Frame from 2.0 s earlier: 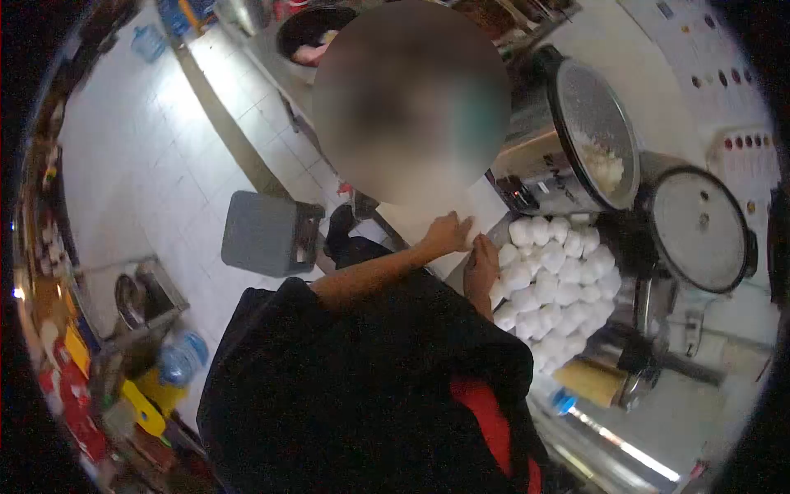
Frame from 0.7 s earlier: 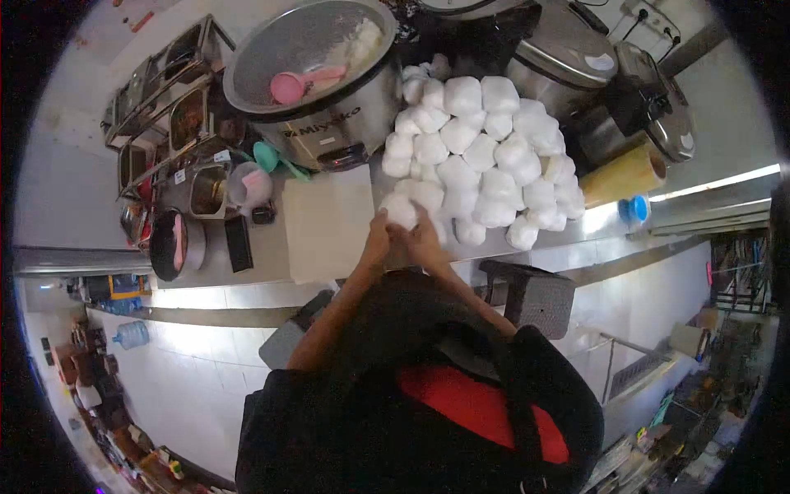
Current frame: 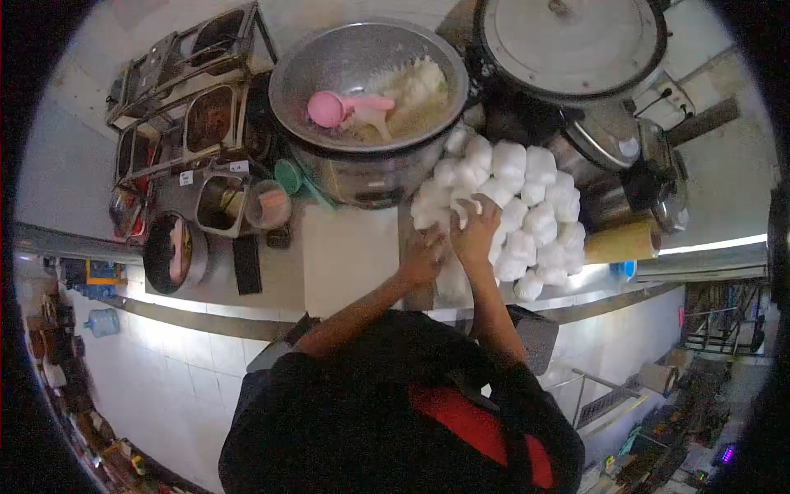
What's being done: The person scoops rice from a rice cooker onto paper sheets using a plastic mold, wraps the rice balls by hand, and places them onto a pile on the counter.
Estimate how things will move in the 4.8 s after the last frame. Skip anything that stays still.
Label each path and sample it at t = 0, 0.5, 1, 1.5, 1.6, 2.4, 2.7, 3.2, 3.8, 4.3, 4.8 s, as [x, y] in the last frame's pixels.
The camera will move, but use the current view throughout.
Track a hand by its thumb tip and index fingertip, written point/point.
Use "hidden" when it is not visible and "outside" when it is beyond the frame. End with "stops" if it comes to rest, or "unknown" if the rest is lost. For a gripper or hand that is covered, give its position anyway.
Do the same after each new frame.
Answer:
pink plastic rice mold scoop: [338, 107] [336, 108] [393, 66] [397, 121] [393, 133] [361, 65] [331, 71] [316, 105] [325, 97] stops
white rice paddle: [372, 120] [372, 120] [372, 120] [372, 120] [372, 120] hidden hidden [382, 49] [340, 71] [325, 85] [323, 79]
left hand: [442, 258]/[439, 233] [437, 251]/[439, 226] [298, 179]/[295, 169] [279, 96]/[261, 78] [275, 97]/[257, 80] [339, 71]/[345, 81] [295, 71]/[303, 85] [270, 116]/[275, 135] [285, 119]/[276, 135] [288, 118]/[277, 134] [287, 119]/[283, 144]
right hand: [457, 212]/[461, 203] [360, 101]/[360, 93] [401, 67]/[405, 55] [403, 112]/[409, 107] [403, 122]/[409, 119] [365, 101]/[355, 95] [354, 132]/[345, 128] [403, 76]/[404, 58] [369, 95]/[358, 79] [350, 103]/[348, 88] [365, 96]/[358, 80]

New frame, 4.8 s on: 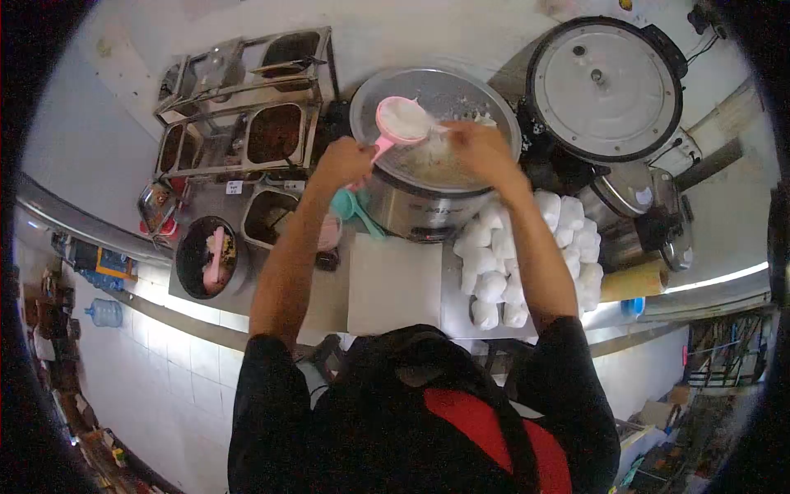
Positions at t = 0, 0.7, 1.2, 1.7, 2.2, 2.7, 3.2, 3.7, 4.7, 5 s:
pink plastic rice mold scoop: [394, 130] [423, 281] [441, 190] [425, 134] stops
white rice paddle: [417, 121] [448, 158] stops
white paper wrapper for a rice ball: [395, 283] [395, 283] [395, 283] [392, 305] [395, 288] [395, 297] [394, 298] [394, 288] stops
left hand: [377, 150]/[368, 171] [403, 317]/[401, 317] [379, 337]/[377, 318] [375, 333]/[377, 321] [375, 328]/[373, 326] [377, 313]/[374, 307] [364, 291]/[362, 294] [354, 289]/[351, 292] [354, 290]/[351, 296] [367, 302]/[362, 295]
right hand: [452, 143]/[445, 127] [428, 272]/[421, 267] [431, 208]/[445, 189] [408, 326]/[413, 318] [420, 325]/[422, 322] [419, 318]/[423, 311] [430, 290]/[430, 291] [428, 290]/[429, 290] [428, 286]/[433, 289] [408, 294]/[417, 272]

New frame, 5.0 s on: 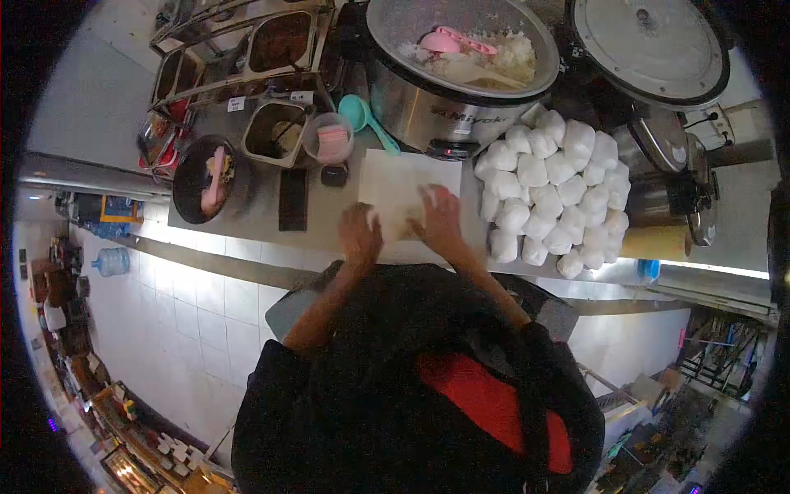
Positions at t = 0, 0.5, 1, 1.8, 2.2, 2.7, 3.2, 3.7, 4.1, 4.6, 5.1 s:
white paper wrapper for a rice ball: [405, 207] [404, 210] [406, 207] [404, 209] [406, 231] [407, 232] [407, 221] [403, 221] [443, 209] [627, 239] [624, 218]
left hand: [377, 220]/[371, 212] [415, 262]/[413, 236] [418, 263]/[416, 236] [418, 264]/[415, 233] [409, 255]/[410, 232] [381, 234]/[381, 220] [383, 221]/[383, 215] [399, 213]/[396, 215] [454, 207]/[447, 197] [489, 227]/[485, 219] [483, 241]/[476, 241]
right hand: [423, 213]/[434, 189] [419, 185]/[422, 169] [425, 198]/[427, 174] [420, 188]/[416, 183] [429, 238]/[417, 225] [436, 235]/[436, 222] [431, 229]/[434, 223] [421, 225]/[417, 212] [462, 222]/[463, 205] [629, 238]/[633, 245] [623, 218]/[638, 222]

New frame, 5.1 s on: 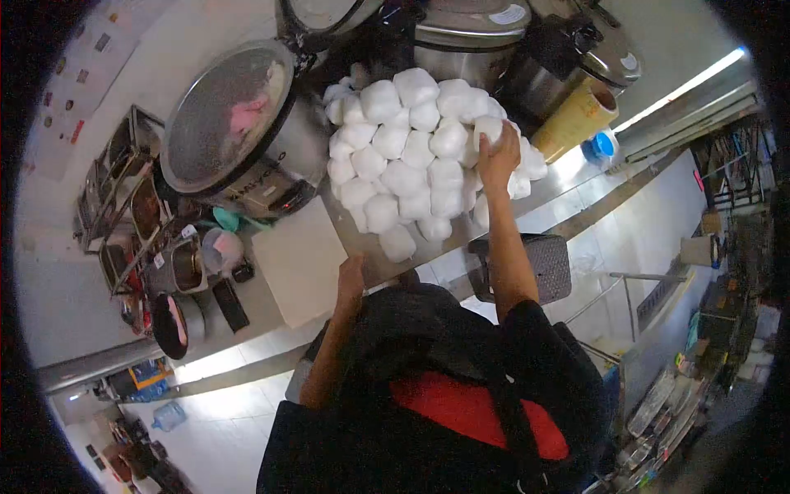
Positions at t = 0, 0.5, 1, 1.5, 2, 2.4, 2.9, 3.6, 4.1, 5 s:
pink plastic rice mold scoop: [247, 112] [247, 112] [247, 112] [247, 112] [233, 112] [250, 117] [256, 167] [227, 94] [190, 129] [184, 158]
white paper wrapper for a rice ball: [489, 132] [486, 145] [396, 154] [332, 177] stops
left hand: [363, 257]/[366, 258] [340, 269]/[343, 266] [335, 254]/[341, 251] [235, 243]/[237, 236] [156, 173]/[147, 166] [161, 173]/[151, 166] [164, 176]/[150, 165] [202, 116]/[221, 120] [163, 155]/[174, 163] [161, 193]/[172, 205]
right hand: [486, 134]/[508, 123] [473, 145]/[508, 136] [388, 166]/[410, 137] [264, 105]/[262, 90] [229, 107]/[233, 100] [240, 115]/[241, 99] [247, 144]/[249, 139] [232, 109]/[235, 110] [269, 144]/[270, 144] [266, 91]/[268, 87]

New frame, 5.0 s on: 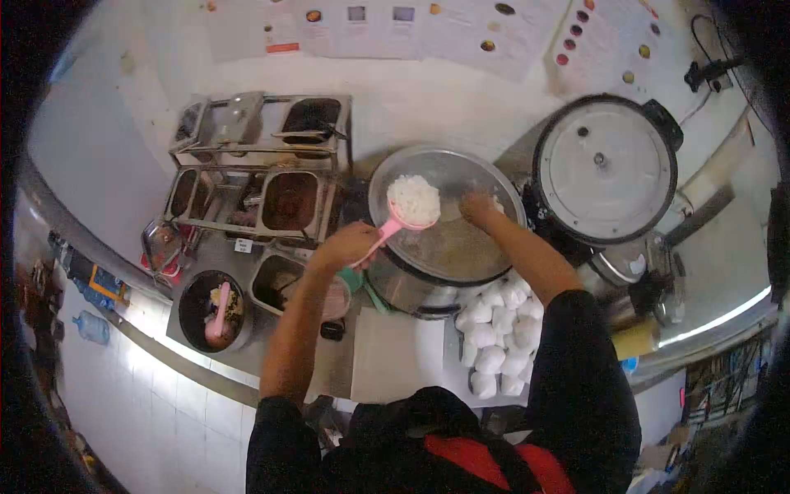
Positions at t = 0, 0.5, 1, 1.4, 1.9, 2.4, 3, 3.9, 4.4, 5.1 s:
pink plastic rice mold scoop: [402, 216] [413, 214] [404, 219] [409, 213] [402, 206] [415, 212] [438, 329] [462, 289] [431, 213] [431, 213]
white rice paddle: hidden [457, 190] [418, 212] [428, 213] [429, 200] [432, 212] [430, 234] stops
left hand: [381, 234]/[378, 252] [389, 236]/[380, 253] [396, 236]/[379, 249] [397, 241]/[383, 254] [399, 241]/[388, 260] [402, 244]/[391, 262] [421, 359]/[419, 374] [377, 401]/[378, 369] [378, 398]/[376, 394] [381, 394]/[379, 387]
right hand: [468, 209]/[468, 206] [477, 209]/[473, 198] [461, 238]/[455, 228] [452, 245]/[449, 235] [461, 238]/[458, 227] [470, 234]/[466, 218] [451, 327]/[442, 316] [417, 319]/[447, 291] [413, 389]/[418, 381] [421, 393]/[428, 388]

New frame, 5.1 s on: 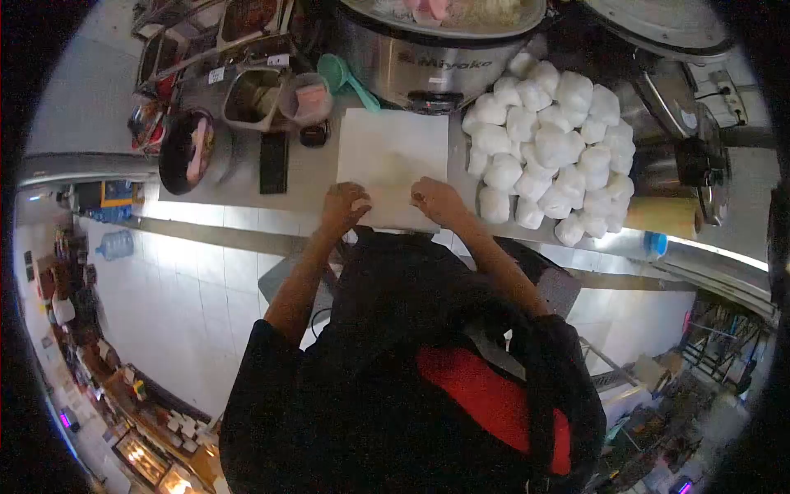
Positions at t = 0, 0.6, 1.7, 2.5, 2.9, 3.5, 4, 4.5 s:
white paper wrapper for a rice ball: [391, 168] [389, 168] [392, 168] [387, 168] [387, 167] [386, 160] [390, 185] [389, 175]
left hand: [368, 207]/[365, 198] [343, 207]/[344, 202] [340, 169]/[337, 171] [393, 214]/[389, 193] [395, 218]/[388, 193] [389, 215]/[388, 186] [357, 200]/[363, 184] [365, 176]/[361, 168]
right hand: [412, 205]/[421, 199] [423, 212]/[422, 205] [435, 167]/[439, 170] [400, 140]/[404, 118] [406, 135]/[407, 124] [402, 184]/[390, 174] [418, 204]/[415, 189] [408, 185]/[417, 174]

